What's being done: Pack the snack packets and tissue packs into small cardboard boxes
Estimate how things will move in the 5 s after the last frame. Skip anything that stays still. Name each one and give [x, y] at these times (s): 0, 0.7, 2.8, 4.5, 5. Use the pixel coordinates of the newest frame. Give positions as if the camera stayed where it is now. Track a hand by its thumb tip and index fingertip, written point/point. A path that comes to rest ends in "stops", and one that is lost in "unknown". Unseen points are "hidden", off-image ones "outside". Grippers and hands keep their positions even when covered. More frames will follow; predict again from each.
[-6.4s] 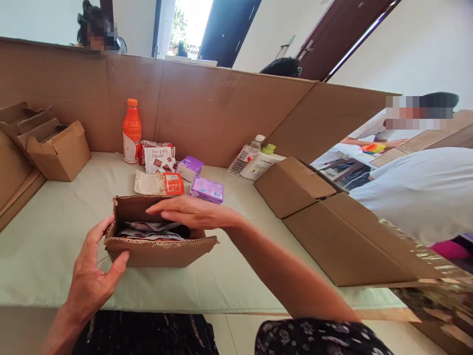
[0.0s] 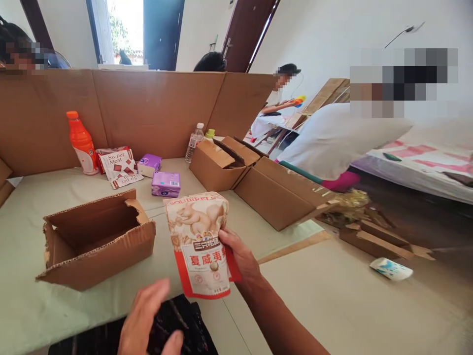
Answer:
small cardboard box with torn flaps: [98, 242] [98, 242] [110, 252] hidden [122, 240]
red and beige nut packet: [200, 245] [204, 280] [117, 205] [127, 243] [127, 243]
white Super Meal packet: [118, 164] [118, 164] [118, 164] [117, 169] [121, 185]
left hand: [166, 331]/[164, 289] [191, 306]/[183, 294] [68, 269]/[78, 268] unknown
right hand: [213, 231]/[201, 223] [221, 252]/[218, 246] [121, 198]/[115, 197] [120, 169]/[114, 158] [129, 191]/[125, 189]

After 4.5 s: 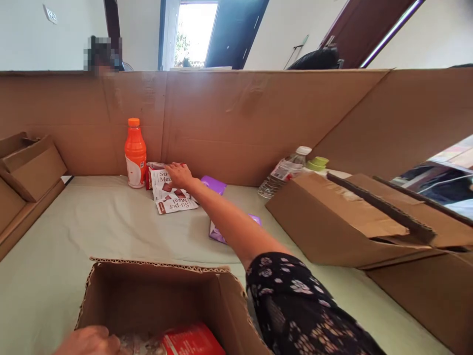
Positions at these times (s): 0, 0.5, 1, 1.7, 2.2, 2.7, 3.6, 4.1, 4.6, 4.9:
small cardboard box with torn flaps: hidden [173, 324] [172, 316] [171, 318] [180, 310] [175, 312] [166, 315] [174, 316] [178, 317] [171, 316]
white Super Meal packet: [166, 182] [170, 207] [280, 207] [156, 323] [167, 315] stops
red snack packet: [152, 171] [152, 171] [152, 171] [152, 171] [162, 182] [172, 212] [218, 228] hidden [148, 301] [153, 296]
right hand: [171, 184]/[165, 170] [182, 221]/[175, 216] [272, 272]/[269, 274] outside [176, 188]/[168, 181] [186, 214]/[183, 215] unknown

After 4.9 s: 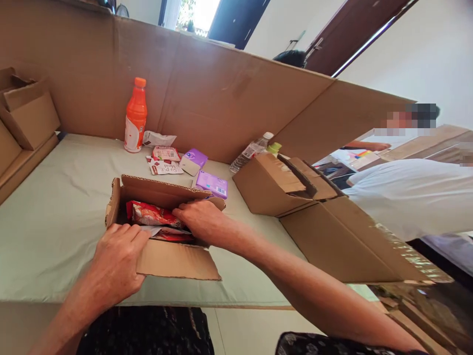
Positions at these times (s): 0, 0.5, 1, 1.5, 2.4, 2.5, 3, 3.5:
small cardboard box with torn flaps: [164, 227] [174, 225] [179, 220] [178, 224] [171, 225] [171, 222] [168, 223] [179, 217]
white Super Meal packet: [159, 230] [159, 230] [159, 229] [159, 233] [153, 223] [154, 220] [156, 221] [159, 221]
red snack packet: [154, 214] [155, 211] [158, 211] [158, 211] [147, 207] [146, 204] [144, 206] [163, 208]
left hand: [131, 263]/[148, 246] [130, 263]/[154, 234] [137, 253]/[157, 228] [138, 253]/[158, 232] [132, 254]/[150, 234] [132, 251]/[151, 233] [135, 249]/[151, 233] [120, 248]/[130, 237]
right hand: [184, 219]/[180, 221] [186, 219]/[180, 224] [188, 220]/[183, 225] [182, 233]/[177, 226] [177, 221]/[166, 215] [176, 217]/[165, 212] [170, 216]/[165, 213] [230, 224]/[223, 212]

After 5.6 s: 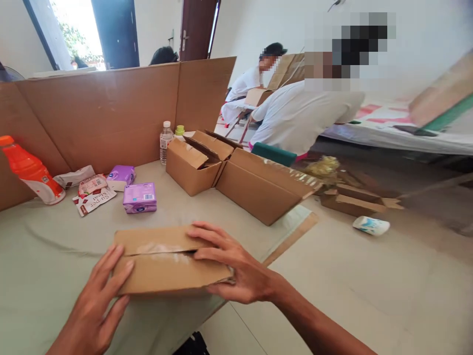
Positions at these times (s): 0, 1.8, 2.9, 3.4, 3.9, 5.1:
small cardboard box with torn flaps: [170, 260] [263, 188] stops
small cardboard box with notched flap: hidden hidden outside outside outside [63, 319]
purple tissue pack: [140, 198] [140, 198] hidden outside [13, 290] [56, 310]
right hand: [208, 285]/[196, 263] [168, 288]/[161, 277] unknown

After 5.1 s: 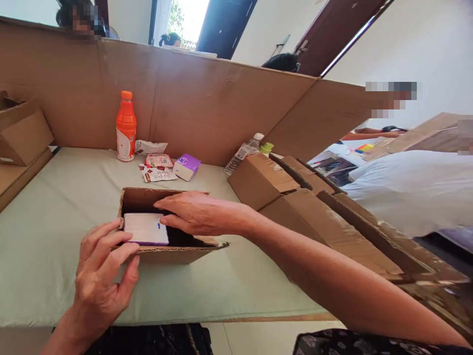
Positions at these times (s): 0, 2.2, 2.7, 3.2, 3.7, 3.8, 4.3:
small cardboard box with notched flap: [170, 237] [196, 262] [196, 262] [175, 243] [179, 238] stops
purple tissue pack: [186, 167] [119, 205] [183, 169] [187, 205] [192, 208] [186, 209] [181, 222]
left hand: [130, 253]/[140, 249] [135, 252]/[83, 190] [147, 237]/[120, 164] [152, 251]/[132, 245] [149, 247]/[133, 243] [149, 247]/[134, 243] [148, 239]/[146, 233]
right hand: [160, 220]/[157, 214] [325, 248]/[182, 172] [217, 211]/[220, 168] [215, 223]/[219, 210] [218, 218]/[222, 210] [219, 217]/[221, 212] [193, 219]/[185, 213]

